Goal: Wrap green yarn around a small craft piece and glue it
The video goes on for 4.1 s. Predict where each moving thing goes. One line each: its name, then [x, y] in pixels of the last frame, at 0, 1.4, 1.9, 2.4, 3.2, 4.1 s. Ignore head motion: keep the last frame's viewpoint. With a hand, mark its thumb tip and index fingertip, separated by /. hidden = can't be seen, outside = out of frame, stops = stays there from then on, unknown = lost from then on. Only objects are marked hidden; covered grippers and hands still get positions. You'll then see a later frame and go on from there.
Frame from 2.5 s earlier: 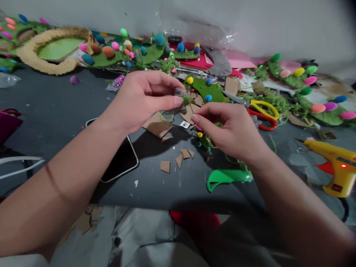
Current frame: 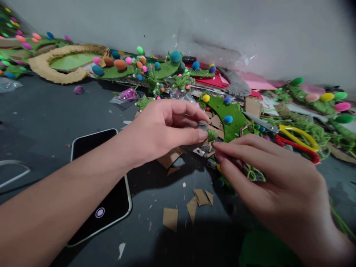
small gray yarn-wrapped craft piece: [206, 135] [204, 139] [205, 152] [198, 161] [205, 144] [198, 140]
green yarn strand: [212, 141] [210, 143] [213, 154] [206, 163] [212, 148] [207, 150]
left hand: [211, 137]/[210, 125] [208, 140]/[209, 129] [206, 153]/[212, 143] [204, 166]/[206, 160] [206, 144]/[209, 135] [201, 143]/[209, 139]
right hand: [223, 157]/[211, 153] [220, 157]/[211, 153] [219, 154]/[210, 157] [218, 160]/[210, 166] [221, 157]/[210, 157] [215, 162]/[210, 167]

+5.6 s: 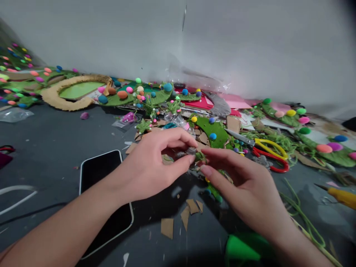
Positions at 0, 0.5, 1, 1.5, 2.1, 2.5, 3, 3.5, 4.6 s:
small gray yarn-wrapped craft piece: [194, 156] [185, 150] [185, 145] [186, 152] [175, 139] [151, 121] [193, 156] [194, 162] [196, 153]
green yarn strand: [200, 158] [197, 158] [201, 152] [201, 155] [201, 157] [198, 140] [210, 161] [207, 161] [210, 153]
left hand: [193, 156]/[201, 152] [184, 150]/[192, 145] [183, 149]/[192, 143] [190, 156]/[198, 150] [176, 143]/[183, 136] [161, 126]/[159, 115] [191, 158]/[202, 154] [191, 164]/[205, 160] [201, 156]/[199, 146]
right hand: [202, 168]/[198, 151] [202, 167]/[202, 176] [251, 171]/[242, 154] [206, 159]/[204, 162] [220, 168]/[223, 175] [248, 163]/[252, 169] [209, 169]/[210, 145] [206, 161]/[203, 163] [219, 157]/[214, 154]

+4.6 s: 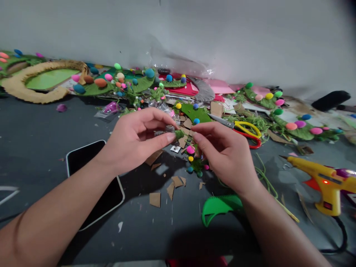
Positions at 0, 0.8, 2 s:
small gray yarn-wrapped craft piece: [173, 134] [176, 140] [181, 150]
green yarn strand: [186, 133] [185, 144] [187, 157]
left hand: [177, 137]/[175, 128] [178, 144]/[178, 132] [184, 153]/[183, 141]
right hand: [193, 137]/[190, 135] [190, 146]/[183, 140] [310, 194]/[330, 198]

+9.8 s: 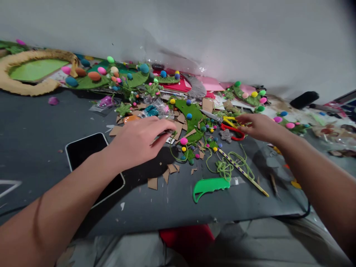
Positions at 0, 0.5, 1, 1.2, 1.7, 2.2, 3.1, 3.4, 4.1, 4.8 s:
small gray yarn-wrapped craft piece: [169, 133] [166, 128] [160, 129] [161, 131] [162, 132] [162, 133] [161, 133] [164, 131] [170, 133] [168, 129]
scissors with red and yellow handles: [225, 123] [225, 121] [232, 122] [220, 126] [213, 127] [215, 127] [220, 123] [242, 116] [223, 122] [223, 122]
left hand: [166, 134]/[174, 130] [164, 130]/[170, 127] [162, 132]/[164, 123] [161, 134]/[166, 124] [163, 139]/[166, 123] [164, 140]/[166, 124] [163, 139]/[165, 124] [162, 136]/[168, 122] [168, 135]/[174, 128] [166, 133]/[171, 122]
right hand: [239, 126]/[237, 122] [231, 127]/[234, 121] [238, 126]/[247, 112] [224, 130]/[236, 117] [218, 127]/[231, 119] [220, 124]/[233, 121] [226, 124]/[240, 122] [237, 124]/[246, 120] [176, 140]/[188, 142] [182, 142]/[184, 149]

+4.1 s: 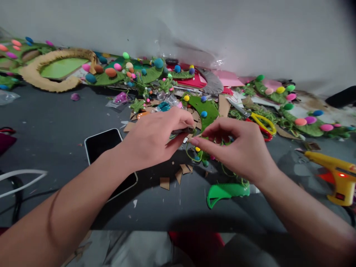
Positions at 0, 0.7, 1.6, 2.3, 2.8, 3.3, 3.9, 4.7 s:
small gray yarn-wrapped craft piece: [186, 131] [184, 127] [183, 126] [184, 130] [178, 126] [179, 127] [181, 128] [188, 137]
scissors with red and yellow handles: [256, 121] [256, 121] [256, 121] [249, 120] [258, 130] [238, 137] [242, 135] hidden
left hand: [183, 134]/[190, 125] [181, 131]/[187, 120] [180, 129]/[185, 121] [181, 131]/[188, 124] [174, 130]/[180, 121] [175, 131]/[181, 123] [176, 132]/[181, 126] [186, 139]/[185, 127]
right hand: [192, 139]/[204, 142] [199, 142]/[200, 150] [202, 152]/[204, 156] [254, 130]/[260, 125] [266, 143]/[278, 135] [243, 151]/[256, 139] [248, 148]/[275, 144] [219, 126]/[214, 123]

